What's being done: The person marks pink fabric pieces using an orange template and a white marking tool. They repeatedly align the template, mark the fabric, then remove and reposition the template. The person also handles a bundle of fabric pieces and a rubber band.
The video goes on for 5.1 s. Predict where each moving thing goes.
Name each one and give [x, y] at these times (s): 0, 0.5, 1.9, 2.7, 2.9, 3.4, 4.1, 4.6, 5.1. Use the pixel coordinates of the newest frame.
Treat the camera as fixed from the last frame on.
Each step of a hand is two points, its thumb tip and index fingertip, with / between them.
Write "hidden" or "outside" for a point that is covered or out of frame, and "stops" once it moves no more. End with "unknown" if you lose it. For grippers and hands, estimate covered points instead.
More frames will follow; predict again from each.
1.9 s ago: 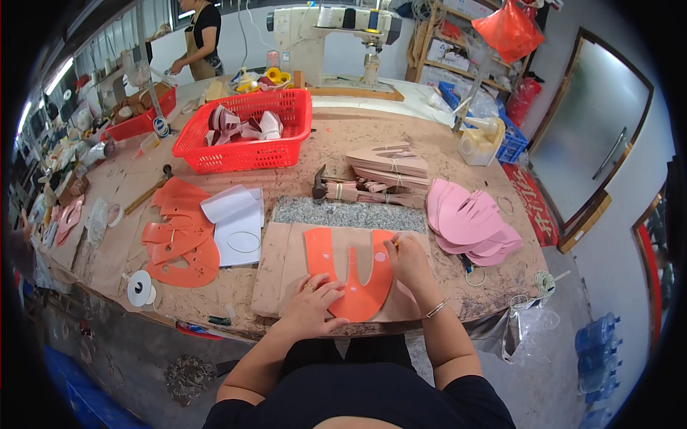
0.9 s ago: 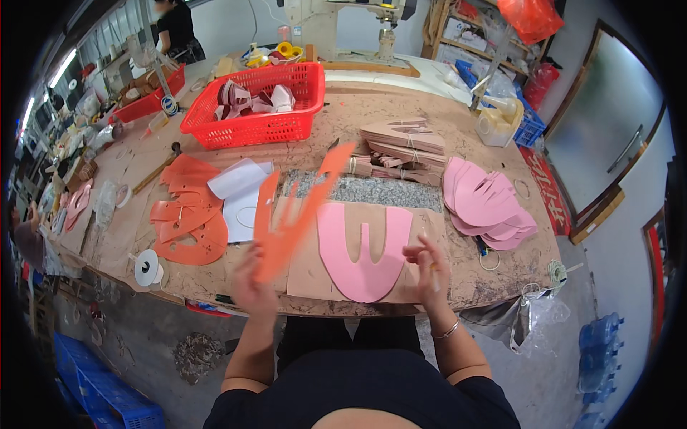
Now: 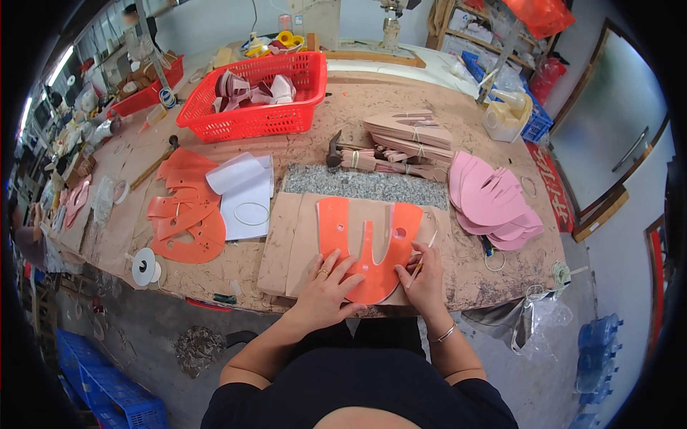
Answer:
orange U-shaped template: [366, 266] [366, 265] [254, 198] [369, 268] [365, 265] [365, 263] [354, 257] [367, 262] [366, 263]
white marking pen: [425, 253] [427, 276] [384, 294] [406, 264] [411, 257] [412, 257] [344, 209] [416, 203] [405, 217]
pink U-shaped fabric piece: hidden hidden [361, 261] [487, 198] stops
left hand: [363, 307]/[360, 275] [365, 306]/[362, 276] [229, 258]/[233, 233] [365, 308]/[362, 277] [364, 305]/[361, 274] [367, 303]/[363, 272] stops
right hand: [397, 269]/[411, 243] [405, 253]/[411, 238] [371, 298]/[372, 287] [460, 224]/[469, 214] [394, 272]/[406, 251] [393, 274]/[403, 253] [338, 215]/[343, 217] [399, 204]/[400, 214] [396, 215]/[401, 223]

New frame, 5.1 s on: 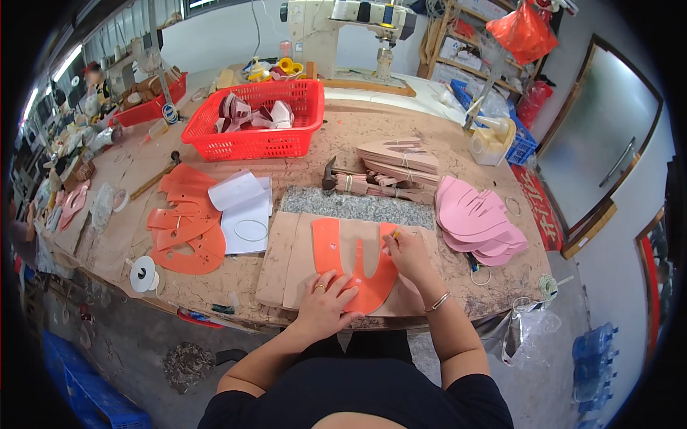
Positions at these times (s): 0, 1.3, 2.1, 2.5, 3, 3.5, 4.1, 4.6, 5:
orange U-shaped template: [359, 279] [274, 228] [312, 253] [353, 264] [401, 273] [407, 273] [404, 267] stops
white marking pen: [394, 236] [376, 308] hidden hidden [442, 291] [480, 281] [515, 270] [480, 222] [477, 224]
pink U-shaped fabric piece: hidden [356, 278] [524, 174] [476, 209] stops
left hand: [360, 315]/[355, 289] [261, 265]/[255, 244] [309, 278]/[312, 257] [342, 295]/[355, 276] [352, 266]/[361, 239] [404, 285]/[415, 247] [461, 239]/[444, 243] [418, 281]/[423, 270] [353, 291]/[357, 284]
right hand: [386, 235]/[390, 242] [362, 315]/[363, 302] [538, 195]/[543, 186] [434, 253]/[422, 246] [423, 275]/[422, 270] [483, 268]/[483, 258] [518, 252]/[513, 245] [471, 217]/[471, 220] [470, 221]/[472, 224]

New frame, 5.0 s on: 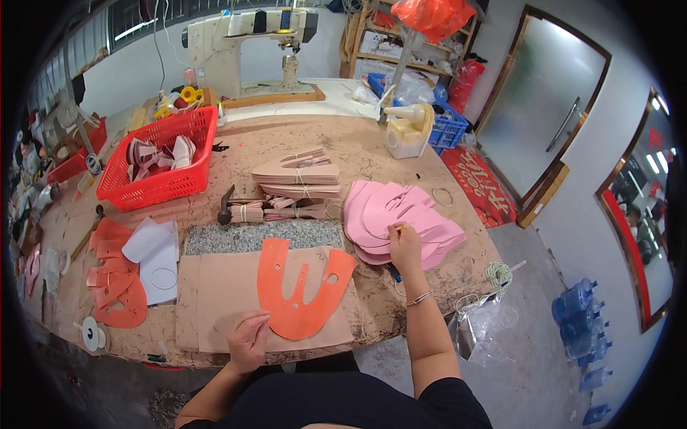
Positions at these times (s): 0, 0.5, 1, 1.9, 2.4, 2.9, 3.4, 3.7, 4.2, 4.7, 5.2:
white marking pen: [398, 227] [406, 231] [405, 245] [405, 257] [415, 257] [432, 258] [438, 260] [436, 267] [436, 266] [453, 270] [456, 262]
pink U-shaped fabric piece: [389, 208] [389, 208] [389, 208] [389, 208] [389, 208] [389, 208] [389, 208] [389, 208] [389, 208] [389, 208] [413, 207]
left hand: [266, 325]/[267, 318] [276, 328]/[277, 324] [279, 329]/[280, 325] [279, 331]/[282, 325] [279, 331]/[283, 326] [279, 332]/[281, 326] [279, 332]/[282, 328] [279, 332]/[282, 328] [280, 332]/[282, 328] [325, 242]/[319, 227] [377, 213]/[358, 204]
right hand: [389, 225]/[392, 228] [393, 230]/[395, 235] [392, 242]/[395, 244] [388, 255]/[391, 255] [405, 252]/[405, 254] [418, 254]/[420, 255] [423, 255]/[422, 258] [425, 260]/[423, 264] [424, 261]/[424, 264] [456, 260]/[444, 260] [444, 233]/[433, 228]

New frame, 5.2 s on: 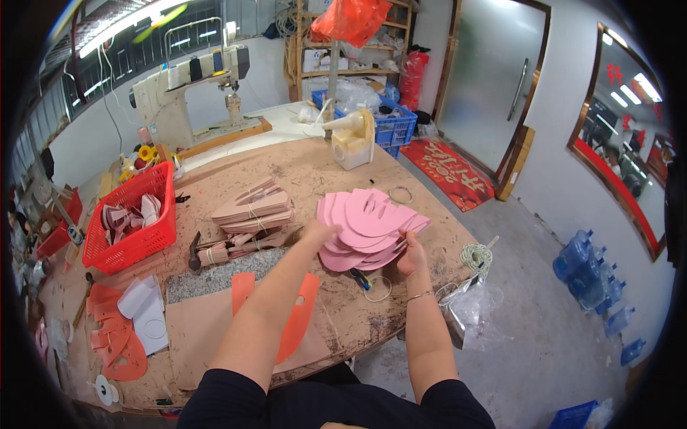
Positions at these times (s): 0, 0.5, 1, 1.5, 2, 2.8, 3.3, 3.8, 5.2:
orange U-shaped template: [292, 327] [292, 327] [292, 327] [292, 327] [295, 344] [112, 326] stops
white marking pen: [429, 255] [430, 247] [431, 239] [265, 208] [259, 235] [249, 299] [278, 324] hidden hidden
pink U-shaped fabric piece: [372, 213] [376, 182] [351, 192] stops
stack of pink fabric pieces: [367, 230] [378, 200] stops
bundle of beige fabric pieces: [252, 207] [252, 207] [252, 207] [248, 208] [247, 200] [230, 310] [234, 303] [210, 312] [220, 336]
pale rubber band: [258, 216] [258, 216] hidden hidden hidden hidden [244, 303] hidden [307, 296]
left hand: [339, 227]/[321, 223] [354, 212]/[330, 201] [312, 309]/[317, 288] [257, 368]/[254, 360] [296, 372]/[298, 357] [239, 334]/[216, 304] [243, 344]/[230, 313] [216, 342]/[212, 320] [204, 345]/[193, 322]
right hand: [410, 230]/[398, 229] [411, 198]/[397, 196] [435, 225]/[424, 223] [263, 211]/[260, 202] [272, 188]/[268, 181] [248, 312]/[232, 303] [258, 309]/[258, 299] [430, 240]/[431, 234] [347, 257]/[349, 253]

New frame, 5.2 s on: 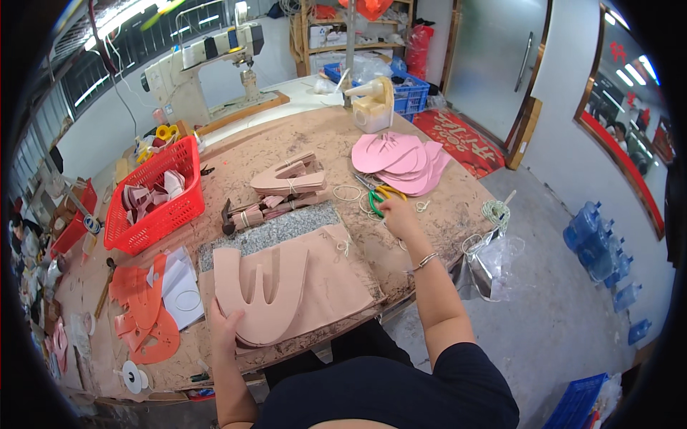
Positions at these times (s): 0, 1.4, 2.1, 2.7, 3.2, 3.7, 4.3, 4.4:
white marking pen: hidden hidden [405, 207] hidden hidden hidden [423, 239] [417, 249]
bundle of beige fabric pieces: [260, 297] [260, 281] stops
green and yellow scissors: [379, 194] [453, 220] stops
pale rubber band: [348, 193] [354, 185] [386, 201] [425, 212] [505, 197] hidden hidden hidden
left hand: [240, 311]/[227, 290] [336, 192]/[335, 185] [386, 209]/[387, 195] [388, 239]/[384, 215] [345, 314]/[345, 283] [372, 253]/[374, 237] [365, 210]/[368, 205] [357, 194]/[357, 188]
right hand: [376, 213]/[378, 209] [373, 187]/[373, 188] [389, 207]/[394, 185] [434, 203]/[433, 195] [515, 185]/[516, 184] [417, 210]/[419, 207] [419, 239]/[414, 235] [411, 249]/[408, 246]

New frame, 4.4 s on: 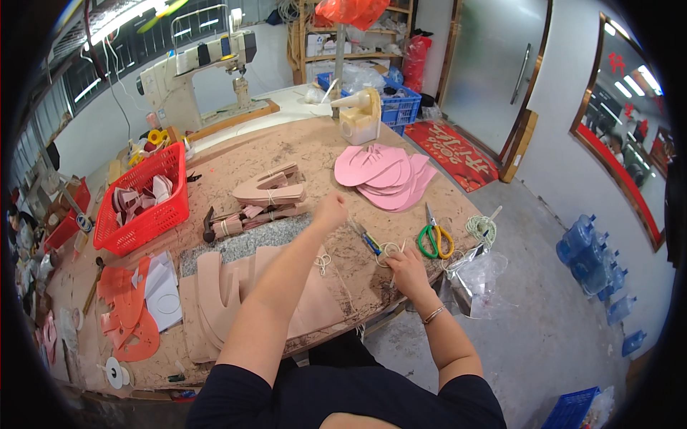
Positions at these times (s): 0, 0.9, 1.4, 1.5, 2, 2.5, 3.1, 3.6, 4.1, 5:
white marking pen: [397, 264] [389, 239] [369, 255] [367, 243] [361, 253] [388, 249] hidden hidden [314, 276] hidden
bundle of beige fabric pieces: [234, 293] [234, 293] [234, 293] [234, 293] [234, 293] [234, 293] [234, 293] [235, 299] [239, 296] [207, 259]
pale rubber band: [322, 261] [331, 270] [343, 259] [344, 256] [347, 254] [354, 248] [500, 214] hidden hidden hidden
pale rubber band: [389, 254] [363, 257] [346, 258] [346, 256] [349, 254] [356, 248] [500, 214] hidden hidden hidden
left hand: [340, 206]/[340, 200] [330, 249]/[331, 246] [346, 232]/[347, 227] [352, 238]/[356, 232] [348, 250]/[353, 231] [345, 249]/[346, 235] [305, 354]/[309, 328] [265, 349]/[259, 328] [273, 340]/[254, 300] [228, 290]/[216, 265]
right hand: [391, 264]/[388, 261] [377, 243]/[374, 236] [354, 258]/[349, 250] [352, 247]/[350, 238] [349, 248]/[341, 234] [370, 241]/[368, 231] [502, 203]/[503, 201] [496, 204]/[495, 194] [293, 296]/[289, 288] [229, 307]/[222, 274]

